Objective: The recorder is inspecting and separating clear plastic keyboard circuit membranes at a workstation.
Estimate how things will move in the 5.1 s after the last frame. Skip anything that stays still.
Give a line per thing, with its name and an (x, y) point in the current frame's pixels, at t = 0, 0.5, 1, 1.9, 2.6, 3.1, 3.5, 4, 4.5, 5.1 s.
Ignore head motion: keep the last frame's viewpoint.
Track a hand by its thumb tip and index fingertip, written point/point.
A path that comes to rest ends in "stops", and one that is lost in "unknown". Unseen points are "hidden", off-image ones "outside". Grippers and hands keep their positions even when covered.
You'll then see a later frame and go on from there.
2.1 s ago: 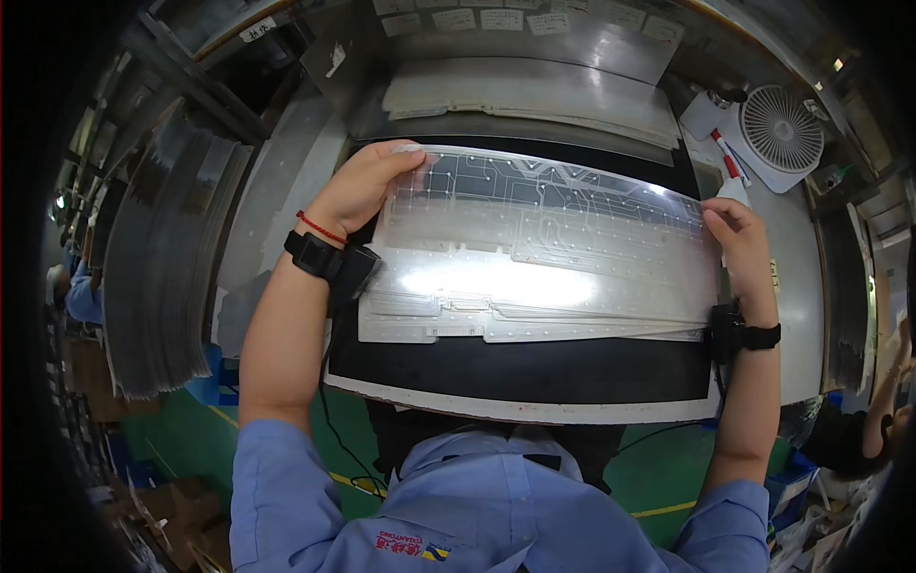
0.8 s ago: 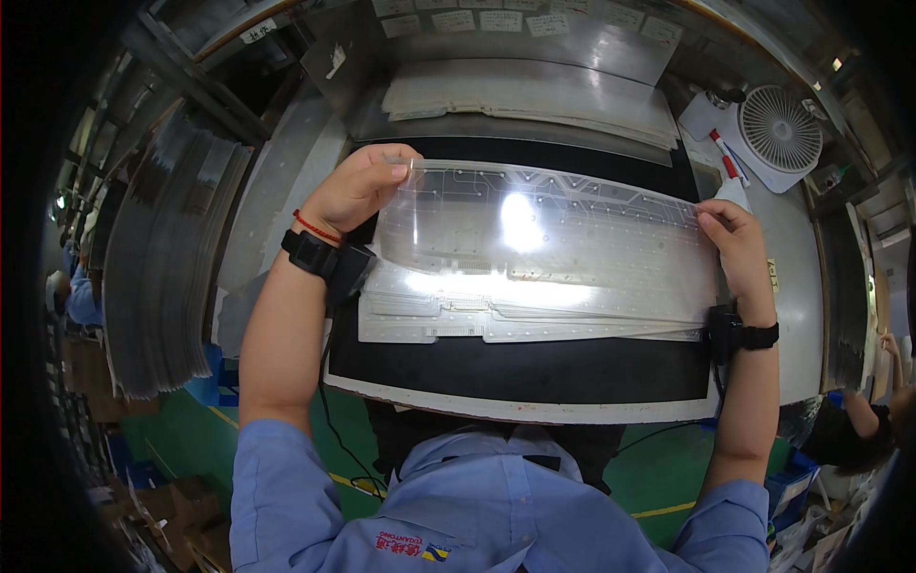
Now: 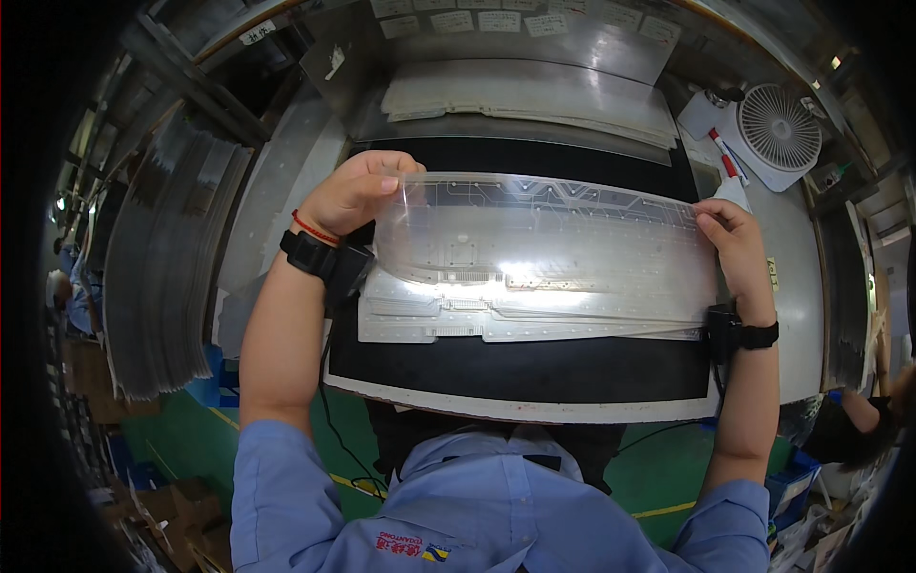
clear keyboard circuit membrane: (548, 235) (548, 228) (551, 218) (556, 223) (556, 219) (557, 220) (550, 218) (562, 194) (535, 95) (535, 95)
left hand: (404, 181)/(400, 194) (398, 172)/(413, 182) (417, 157)/(437, 163) (480, 260)/(499, 251) (478, 262)/(499, 256) (475, 266)/(496, 261) (458, 235)/(456, 227) (404, 145)/(422, 155) (375, 121)/(390, 116) (396, 140)/(412, 144)

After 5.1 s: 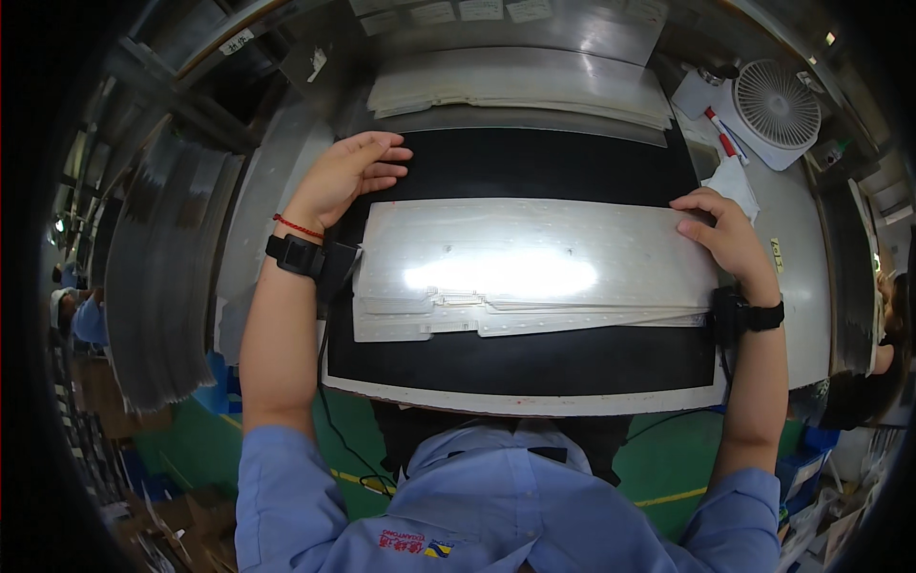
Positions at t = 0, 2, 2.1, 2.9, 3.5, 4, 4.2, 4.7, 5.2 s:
clear keyboard circuit membrane: (538, 251) (555, 232) (555, 232) (554, 231) (556, 229) (557, 229) (557, 226) stops
left hand: (384, 136)/(401, 139) (408, 177)/(413, 171) (404, 178)/(411, 170) (408, 174)/(412, 168) (411, 172)/(416, 167) (414, 169)/(419, 165) (405, 159)/(413, 159) (408, 167)/(412, 150) (403, 168)/(405, 150)
right hand: (683, 228)/(679, 211) (707, 192)/(702, 182) stops

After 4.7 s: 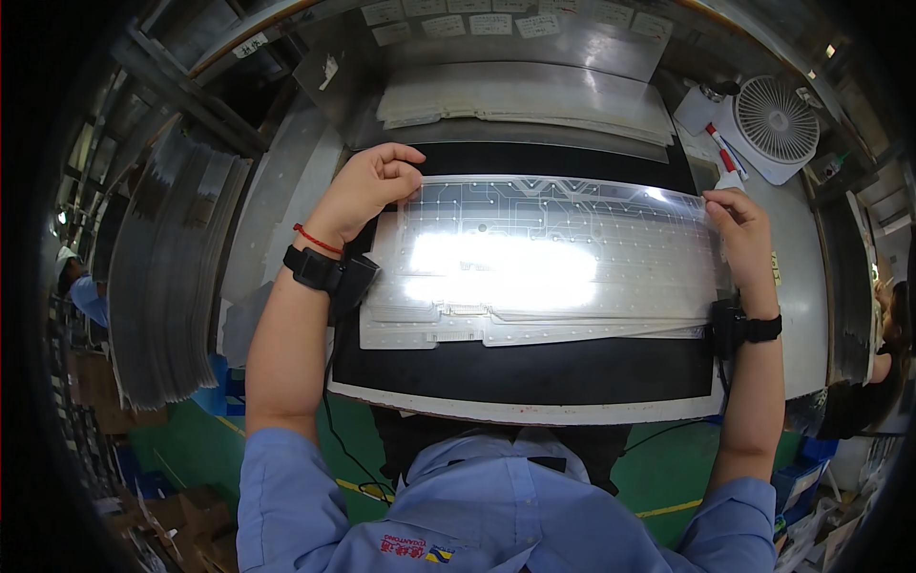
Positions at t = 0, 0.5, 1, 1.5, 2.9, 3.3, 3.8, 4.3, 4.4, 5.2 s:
clear keyboard circuit membrane: (561, 235) (559, 235) (560, 234) (563, 226) (526, 109) (540, 94) stops
clear keyboard circuit membrane: hidden hidden hidden hidden (546, 262) (546, 262) (554, 257) (557, 251) stops
left hand: (417, 179)/(422, 162) (412, 179)/(415, 161) (409, 159)/(415, 160) (410, 156)/(417, 164) (363, 129)/(379, 123) (401, 146)/(415, 140) (479, 290)/(492, 282) (479, 306)/(498, 292) stops
right hand: (710, 205)/(704, 196) (710, 206)/(703, 196) (710, 206)/(703, 197) (713, 203)/(708, 193) (717, 195)/(714, 182) (684, 240)/(682, 222) (691, 217)/(687, 212) stops

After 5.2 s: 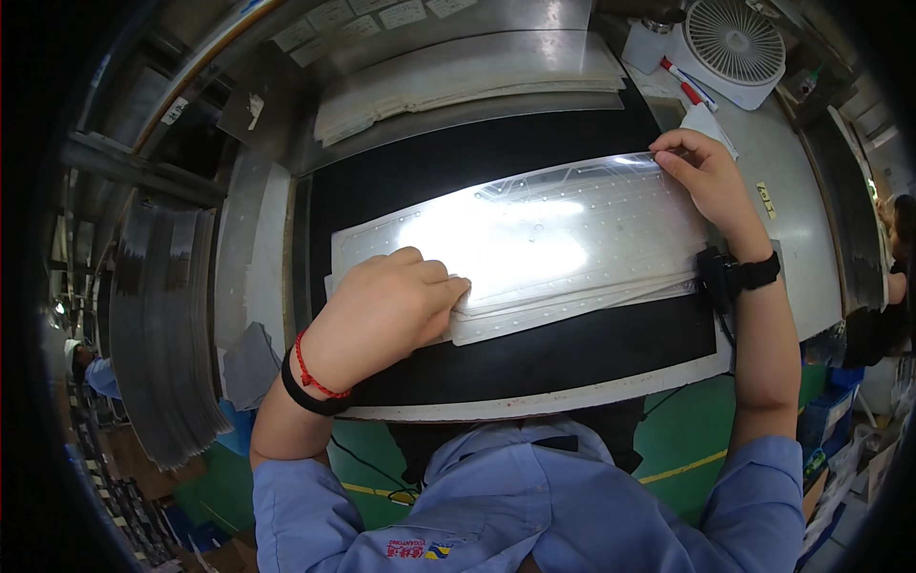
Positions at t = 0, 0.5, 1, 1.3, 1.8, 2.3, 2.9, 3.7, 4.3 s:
clear keyboard circuit membrane: (518, 228) (523, 226) (515, 166) (515, 151) (462, 73) stops
clear keyboard circuit membrane: hidden hidden (509, 247) (509, 247) (509, 247) (509, 247) (518, 231) stops
left hand: (440, 307)/(458, 288) (381, 198)/(377, 198) (335, 158)/(358, 159) (345, 162)/(363, 164) (314, 154)/(329, 143) (362, 197)/(368, 174) (378, 212)/(379, 210) (375, 203)/(377, 204) (375, 203)/(376, 203)
right hand: (661, 157)/(653, 151) (666, 153)/(659, 147) (682, 135)/(675, 129) (684, 132)/(676, 123) (661, 172)/(657, 146) (664, 186)/(660, 165) (676, 160)/(664, 145) (681, 169)/(669, 148) (682, 165)/(671, 148)

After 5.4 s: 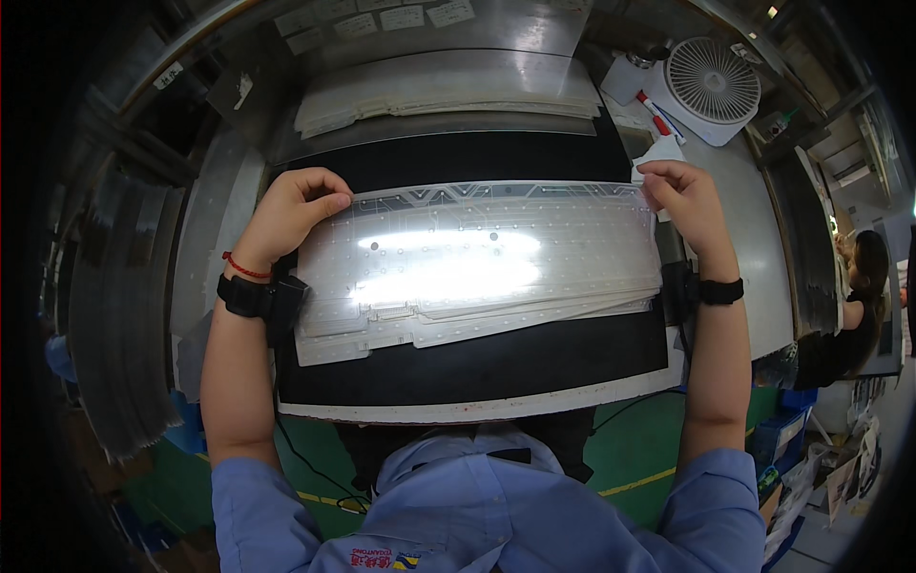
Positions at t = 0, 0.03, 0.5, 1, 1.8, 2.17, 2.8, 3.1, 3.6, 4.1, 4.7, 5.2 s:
clear keyboard circuit membrane: (484, 238) (484, 238) (486, 234) (482, 233) (483, 229) (482, 234) (497, 228) (505, 177) (450, 104) (450, 84) stops
clear keyboard circuit membrane: hidden hidden hidden hidden hidden hidden hidden (473, 255) (473, 255) (473, 255) (482, 244) (489, 229)
right hand: (648, 184)/(640, 173) (646, 184)/(638, 173) (662, 163)/(652, 149) (643, 181)/(636, 161) (650, 171)/(641, 152) (650, 184)/(641, 156) (651, 176)/(642, 170) (670, 162)/(660, 155) (664, 165)/(656, 152) (626, 215)/(620, 192) (643, 180)/(635, 177) (646, 176)/(639, 171)

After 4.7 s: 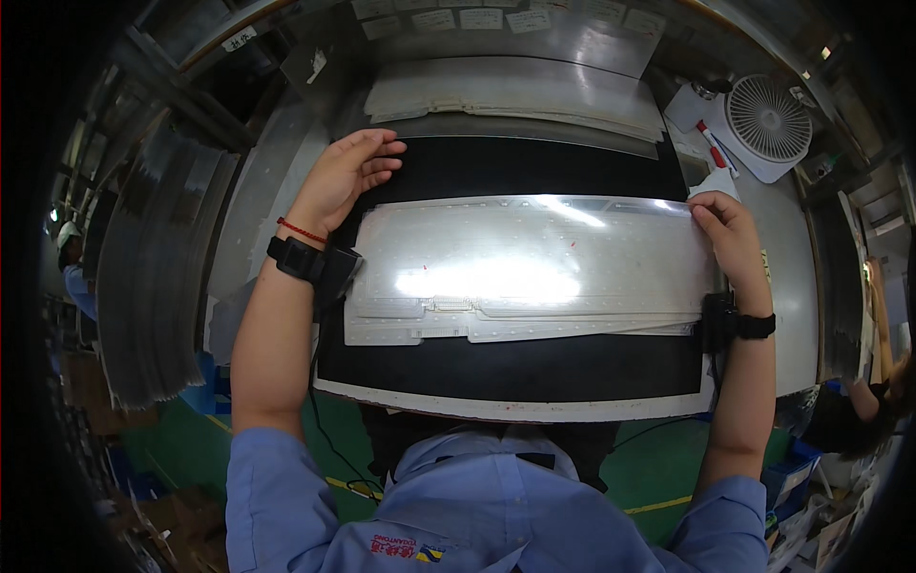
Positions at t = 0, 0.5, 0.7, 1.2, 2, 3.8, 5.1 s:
clear keyboard circuit membrane: (541, 249) (548, 236) (542, 236) (559, 233) (559, 234) (554, 213) (546, 216)
left hand: (377, 133)/(395, 136) (408, 172)/(412, 157) (405, 164)/(410, 153) (427, 236)/(433, 228) (423, 253)/(433, 246) (384, 135)/(400, 146) (407, 157)/(407, 156)
right hand: (697, 208)/(690, 204) (700, 204)/(694, 198) (697, 207)/(692, 206) (702, 199)/(697, 201) (700, 201)/(695, 200) (711, 195)/(705, 192) (707, 195)/(701, 191)

